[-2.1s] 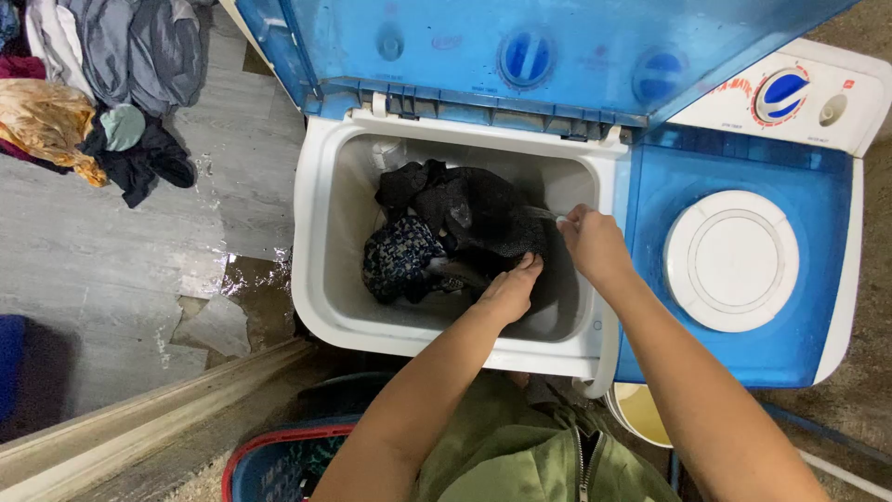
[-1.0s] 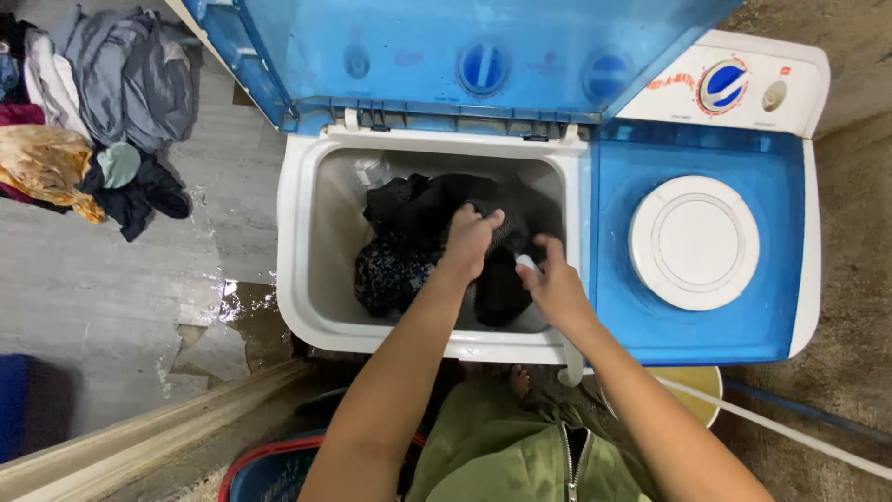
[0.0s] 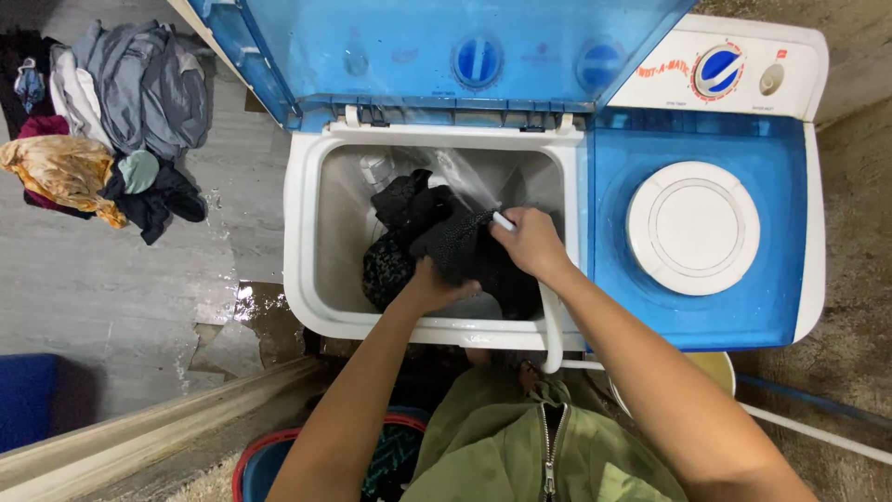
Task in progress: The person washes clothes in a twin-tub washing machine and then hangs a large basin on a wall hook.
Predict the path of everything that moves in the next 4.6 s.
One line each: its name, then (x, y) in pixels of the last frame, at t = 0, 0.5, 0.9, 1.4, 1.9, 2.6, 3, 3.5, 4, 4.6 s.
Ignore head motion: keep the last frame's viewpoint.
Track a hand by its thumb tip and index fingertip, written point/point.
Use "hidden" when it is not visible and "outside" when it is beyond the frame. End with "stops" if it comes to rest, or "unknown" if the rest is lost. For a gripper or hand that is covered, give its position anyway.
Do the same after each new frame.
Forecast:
white water hose: (505, 222) (520, 236) (529, 254) (559, 347) (560, 344) (537, 250) (507, 236) (514, 250) (541, 266) (517, 248)
beige and black patterned mat with dotted backing: (463, 244) (482, 229) (497, 231) (481, 231) (483, 233) (509, 202) (505, 202) (496, 216) (497, 219) (504, 193)
left hand: (476, 289)/(451, 241) (490, 242)/(469, 263) (488, 201)/(495, 204) (464, 204)/(469, 203) (492, 293)/(517, 243) (500, 153)/(497, 140) (493, 170)/(513, 155) (477, 181)/(499, 157) (457, 185)/(488, 177) (489, 151)/(506, 122)
right hand: (494, 227)/(503, 230) (503, 235)/(528, 218) (509, 252)/(527, 234) (505, 273)/(513, 244) (497, 284)/(498, 263) (522, 249)/(540, 224) (496, 239)/(511, 225) (507, 250)/(517, 246) (535, 264)/(540, 260) (504, 246)/(503, 255)

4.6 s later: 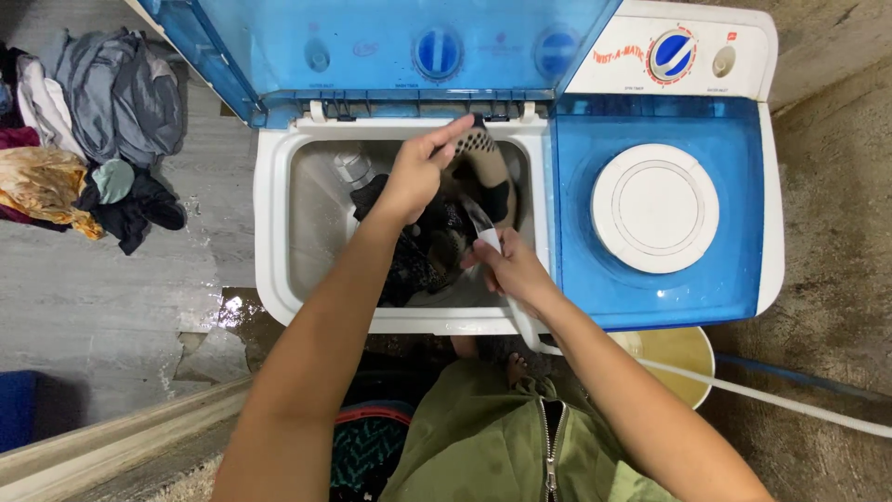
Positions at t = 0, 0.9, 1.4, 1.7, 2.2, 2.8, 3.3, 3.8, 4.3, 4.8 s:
white water hose: (489, 241) (455, 245) (448, 223) (467, 236) (478, 234) (483, 228) (465, 239) (471, 276) (487, 273) (495, 243)
beige and black patterned mat with dotted backing: (474, 188) (467, 168) (467, 173) (467, 174) (469, 171) (472, 161) (426, 223) (428, 257) (446, 252) (433, 188)
left hand: (456, 148)/(472, 118) (424, 140)/(434, 99) (423, 165)/(442, 130) (428, 161)/(448, 127) (441, 153)/(460, 118) (443, 148)/(464, 90) (373, 217)/(382, 216) (433, 296)/(387, 303) (433, 259)/(425, 260) (406, 121)/(427, 118)
right hand: (476, 240)/(476, 249) (456, 256)/(444, 250) (453, 232)/(451, 229) (471, 239)/(471, 240) (481, 236)/(484, 234) (482, 236)/(534, 202) (466, 248)/(475, 210) (472, 280)/(465, 263) (490, 280)/(488, 255) (496, 250)/(501, 222)

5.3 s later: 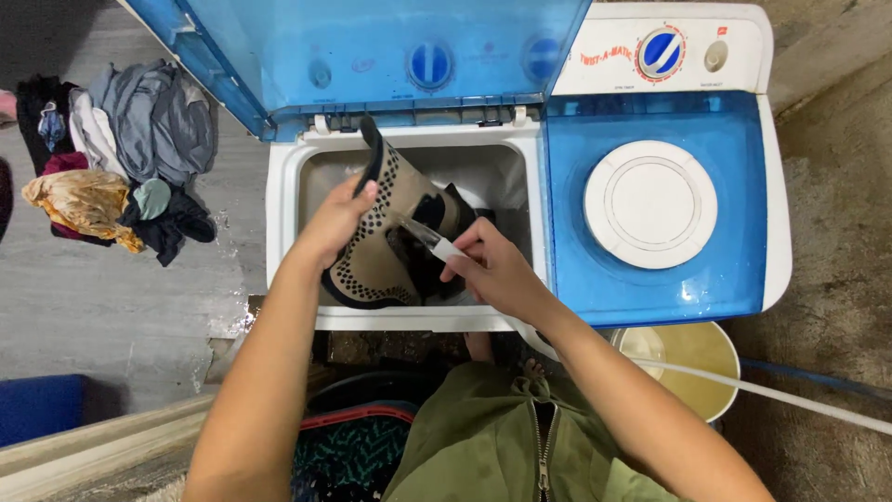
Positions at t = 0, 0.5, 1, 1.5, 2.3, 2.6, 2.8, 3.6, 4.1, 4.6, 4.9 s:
white water hose: (447, 251) (437, 250) (469, 249) (489, 238) (457, 247) (454, 248) (468, 242) (503, 241) (484, 242) (464, 245) (468, 244)
beige and black patterned mat with dotted backing: (394, 227) (401, 239) (406, 252) (401, 217) (392, 207) (390, 208) (389, 209) (385, 198) (370, 200) (370, 209) (369, 209)
left hand: (376, 182)/(388, 176) (385, 212)/(394, 197) (390, 220)/(385, 212) (361, 170)/(371, 166) (341, 158)/(354, 143) (339, 160)/(353, 145) (338, 160)/(350, 144) (319, 137)/(336, 117) (290, 144)/(310, 120) (293, 160)/(311, 136) (295, 160)/(312, 136)
right hand: (452, 259)/(461, 252) (441, 254)/(446, 254) (471, 250)/(479, 251) (491, 240)/(498, 241) (461, 248)/(466, 251) (458, 249)/(464, 254) (471, 245)/(479, 247) (507, 240)/(509, 245) (491, 244)/(494, 244) (472, 246)/(474, 248) (475, 245)/(479, 247)

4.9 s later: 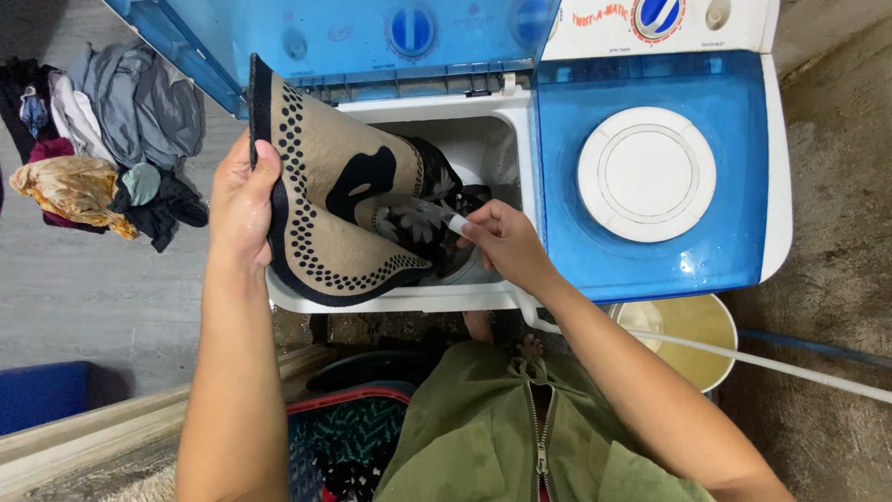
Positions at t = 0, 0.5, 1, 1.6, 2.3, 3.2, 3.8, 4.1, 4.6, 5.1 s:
white water hose: (459, 224) (482, 240) (490, 229) (480, 213) (485, 189) (491, 202) (494, 212) (488, 215) (489, 220) (489, 224)
beige and black patterned mat with dotted backing: (351, 191) (350, 192) (346, 195) (348, 195) (347, 203) (349, 206) (351, 208) (349, 210) (354, 220) (358, 221)
left hand: (268, 140)/(286, 113) (263, 139)/(283, 113) (260, 141)/(277, 116) (260, 150)/(274, 124) (264, 160)/(278, 133) (264, 160)/(277, 130) (271, 162)/(283, 138) (273, 168)/(285, 144) (283, 177)/(292, 155) (294, 183)/(300, 163)
right hand: (466, 225)/(470, 227) (484, 234)/(493, 243) (492, 227)/(500, 234) (488, 214)/(490, 217) (489, 186)/(493, 191) (493, 198)/(501, 205) (495, 209)/(503, 215) (490, 212)/(499, 218) (491, 216)/(500, 222) (491, 220)/(500, 225)

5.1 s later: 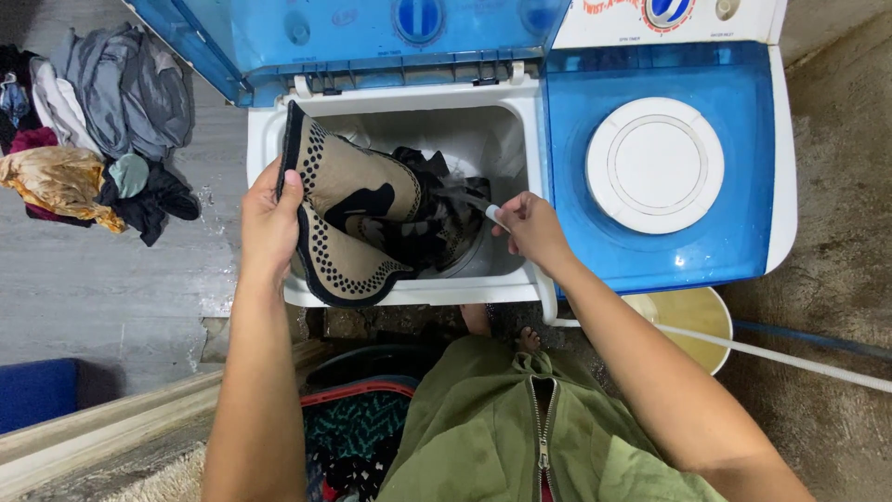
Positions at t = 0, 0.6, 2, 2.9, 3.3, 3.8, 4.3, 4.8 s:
white water hose: (493, 213) (448, 215) (477, 176) (470, 226) (527, 282) (472, 229) (505, 208) (500, 202)
beige and black patterned mat with dotted backing: (362, 209) (387, 213) (430, 207) (432, 227) (420, 215) (420, 214) (421, 206) (327, 111)
left hand: (297, 169)/(302, 149) (358, 167)/(355, 144) (428, 158)/(433, 138) (461, 203)/(461, 195) (463, 228)/(468, 212) (432, 237)/(431, 208) (398, 217)/(397, 211) (252, 64)/(228, 43)
right hand: (496, 209)/(504, 214) (456, 214)/(461, 217) (480, 171)/(486, 176) (468, 226)/(476, 181) (466, 222)/(474, 214) (460, 228)/(465, 220) (501, 205)/(514, 206) (498, 196)/(509, 201)

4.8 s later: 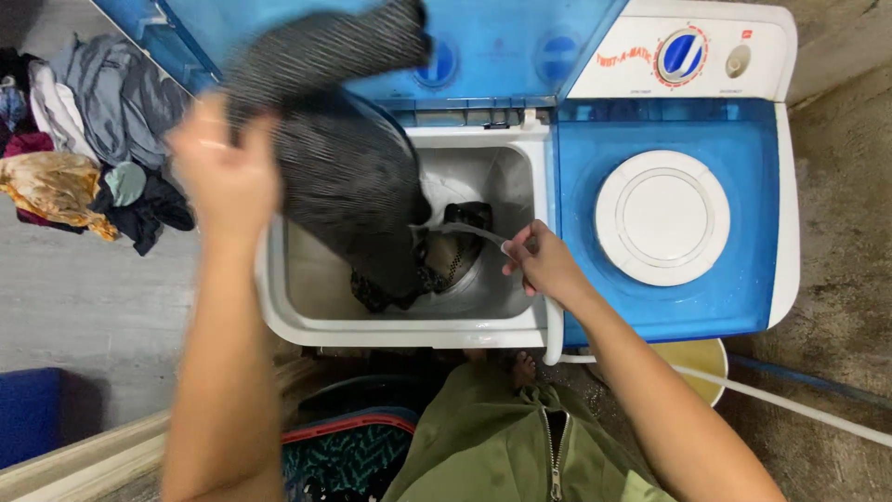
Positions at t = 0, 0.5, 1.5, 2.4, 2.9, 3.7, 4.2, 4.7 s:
white water hose: (507, 248) (478, 249) (446, 239) (457, 224) (450, 230) (427, 258) (426, 232) (439, 232)
beige and black patterned mat with dotted backing: (341, 160) (205, 146) (243, 151) (239, 179) (242, 179) (246, 182) (301, 180) (361, 222)
left hand: (270, 116)/(247, 95) (41, 47)/outside (22, 41)/(29, 35) (32, 90)/(32, 82) (38, 100)/(41, 90) (50, 100)/(47, 91) (204, 137)/(195, 106) (310, 201)/(324, 146)
right hand: (505, 243)/(516, 247) (477, 246)/(487, 247) (446, 248)/(444, 235) (458, 233)/(454, 214) (453, 240)/(448, 225) (432, 265)/(420, 253) (430, 242)/(415, 221) (447, 244)/(431, 220)

